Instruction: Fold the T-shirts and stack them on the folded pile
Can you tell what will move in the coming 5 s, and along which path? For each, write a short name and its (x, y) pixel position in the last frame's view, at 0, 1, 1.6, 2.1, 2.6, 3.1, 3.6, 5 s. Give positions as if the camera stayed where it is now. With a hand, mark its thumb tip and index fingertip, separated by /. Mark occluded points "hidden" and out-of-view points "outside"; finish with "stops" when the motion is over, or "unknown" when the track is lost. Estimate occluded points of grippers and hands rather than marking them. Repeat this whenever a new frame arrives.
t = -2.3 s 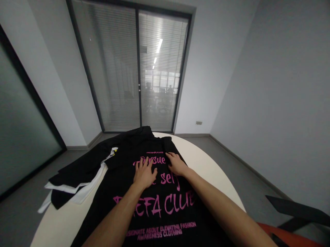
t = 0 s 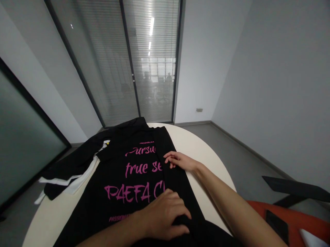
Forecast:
right hand: (167, 159)/(164, 158) (165, 163)/(163, 159) stops

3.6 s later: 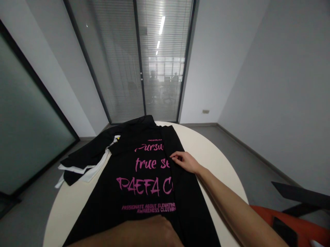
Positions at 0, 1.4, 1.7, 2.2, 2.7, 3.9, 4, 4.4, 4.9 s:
left hand: outside (191, 240)/(188, 231) outside/(187, 240) outside (162, 217)/(167, 210) unknown
right hand: (173, 159)/(170, 158) (173, 159)/(170, 158) (173, 160)/(170, 158) (167, 161)/(169, 158) (168, 159)/(167, 156) (167, 162)/(167, 156) (169, 162)/(167, 156) (167, 159)/(167, 155) (164, 156)/(161, 152)

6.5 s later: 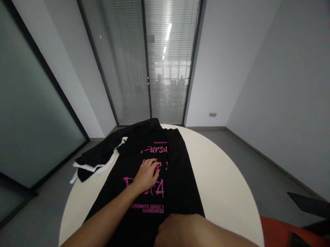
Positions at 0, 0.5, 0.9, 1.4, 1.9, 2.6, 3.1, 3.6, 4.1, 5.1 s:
black T-shirt with pink lettering: (152, 178) (152, 179) (152, 178) (151, 176) (152, 171) (152, 172) (152, 174) (155, 173) (175, 172) (171, 169)
left hand: (158, 170)/(160, 165) (169, 164)/(166, 155) (170, 158)/(170, 154) (170, 160)/(168, 151) (170, 159)/(168, 150) (168, 158)/(169, 150) (193, 191)/(203, 191) (208, 198)/(206, 197) (235, 199)/(230, 194) (137, 147)/(138, 142)

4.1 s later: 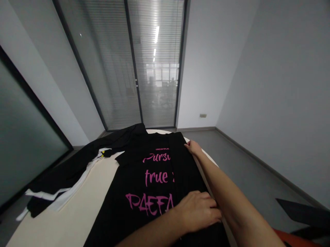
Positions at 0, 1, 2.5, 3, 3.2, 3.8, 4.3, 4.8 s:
black T-shirt with pink lettering: (158, 187) (154, 184) (151, 182) (154, 183) (154, 184) (152, 185) stops
left hand: (222, 224)/(216, 216) (114, 161)/(116, 153) (116, 161)/(123, 155) (119, 159)/(126, 157) (123, 157)/(126, 157) (124, 160)/(122, 154) stops
right hand: (185, 145)/(187, 146) (138, 143)/(142, 146) (136, 130)/(138, 130) (143, 143)/(148, 144) (143, 145)/(147, 146) (131, 160)/(135, 152) (132, 165)/(133, 157) (133, 163)/(133, 160)

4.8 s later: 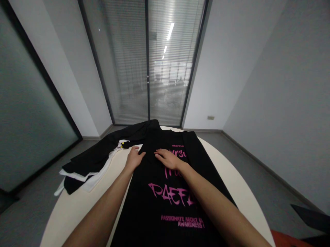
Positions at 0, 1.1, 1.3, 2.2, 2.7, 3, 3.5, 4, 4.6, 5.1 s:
black T-shirt with pink lettering: (172, 180) (181, 179) (184, 178) (189, 179) (191, 175) (190, 180) (194, 185) (194, 185) (195, 188) (192, 186)
left hand: (144, 152)/(140, 148) (166, 176)/(169, 169) (175, 186)/(175, 173) (186, 215)/(193, 181) (187, 198)/(193, 177) (185, 204)/(188, 173) (199, 236)/(192, 192) (197, 246)/(193, 191) outside outside

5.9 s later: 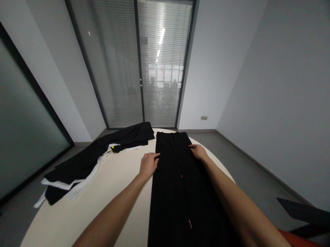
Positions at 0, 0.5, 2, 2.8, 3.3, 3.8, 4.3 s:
black T-shirt with pink lettering: (182, 183) (175, 172) (174, 197) (172, 200) (173, 195) stops
left hand: (157, 159)/(159, 154) (153, 147)/(157, 145) (149, 192)/(151, 187) (150, 211)/(150, 220) outside/(173, 246) outside/(181, 236) outside/(190, 246)
right hand: (192, 149)/(189, 147) (186, 144)/(187, 140) outside outside/(161, 235) (179, 225)/(171, 221) (183, 184)/(180, 180) (182, 182)/(180, 179)

